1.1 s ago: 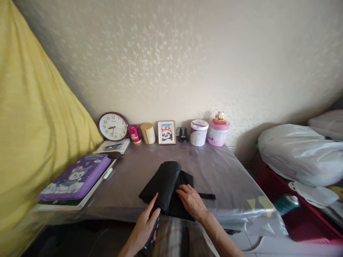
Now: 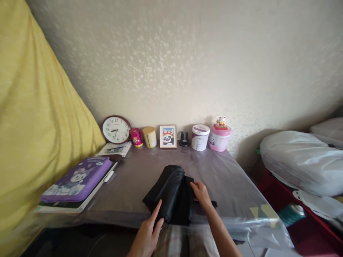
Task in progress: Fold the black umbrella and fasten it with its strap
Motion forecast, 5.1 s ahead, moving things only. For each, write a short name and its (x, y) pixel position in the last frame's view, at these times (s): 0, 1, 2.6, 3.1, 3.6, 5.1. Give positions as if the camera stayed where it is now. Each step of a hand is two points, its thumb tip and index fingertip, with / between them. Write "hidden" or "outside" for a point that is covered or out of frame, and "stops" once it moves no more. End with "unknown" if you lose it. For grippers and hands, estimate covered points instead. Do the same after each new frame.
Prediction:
black folding umbrella: (169, 195) (168, 198) (170, 194) (182, 198) (172, 199) (175, 202)
left hand: (163, 217)/(160, 202) (163, 225)/(156, 204) (161, 216)/(155, 202) (162, 218)/(162, 243) (163, 218)/(163, 214) (169, 222)/(161, 206)
right hand: (191, 182)/(191, 184) (173, 181)/(173, 175) (199, 179)/(197, 178) unknown

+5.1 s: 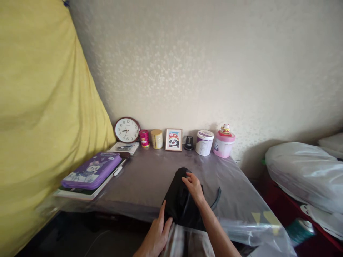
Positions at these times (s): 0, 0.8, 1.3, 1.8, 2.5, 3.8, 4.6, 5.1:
left hand: (172, 215)/(165, 202) (171, 217)/(172, 201) (170, 217)/(168, 201) (169, 216)/(166, 201) (169, 215)/(166, 201) (167, 212)/(163, 200) (166, 214)/(161, 203) (169, 215)/(167, 201)
right hand: (183, 177)/(185, 174) (178, 196)/(172, 194) (187, 172)/(184, 171) (204, 187)/(201, 188) (198, 189)/(197, 191) (183, 209)/(179, 206) (174, 199)/(169, 193) (176, 194)/(170, 190)

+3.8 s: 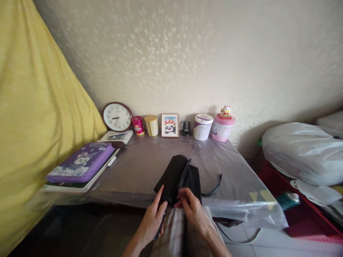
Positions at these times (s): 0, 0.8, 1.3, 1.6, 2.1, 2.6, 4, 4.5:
right hand: (182, 194)/(179, 192) (173, 186)/(168, 181) (175, 181)/(168, 177) (181, 162)/(177, 158) (182, 161)/(178, 157) (203, 170)/(200, 169) (197, 173)/(194, 175) (195, 174)/(194, 174)

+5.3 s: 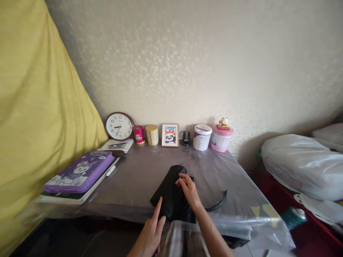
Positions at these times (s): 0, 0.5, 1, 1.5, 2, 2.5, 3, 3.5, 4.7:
left hand: (165, 214)/(160, 200) (164, 215)/(159, 201) (165, 217)/(153, 199) (165, 223)/(164, 201) (168, 220)/(160, 201) (167, 218)/(158, 200) (167, 219)/(159, 201) (167, 219)/(160, 201) (164, 217)/(156, 200)
right hand: (179, 179)/(178, 176) (175, 210)/(173, 198) (171, 206)/(164, 201) (177, 189)/(171, 186) (198, 182)/(194, 179) (191, 182)/(188, 179) (188, 182)/(187, 190) (187, 186)/(189, 191) (186, 180)/(185, 182)

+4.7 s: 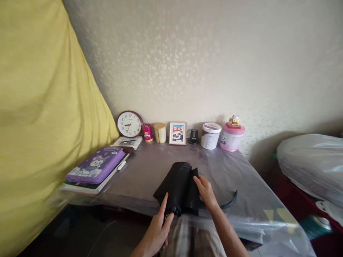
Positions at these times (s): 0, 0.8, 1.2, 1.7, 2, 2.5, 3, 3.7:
right hand: (194, 177)/(193, 180) (189, 174)/(190, 170) (184, 173)/(187, 168) (179, 187)/(176, 179) (175, 196)/(171, 195) (181, 207)/(174, 201) (202, 186)/(199, 181) (190, 172)/(186, 166)

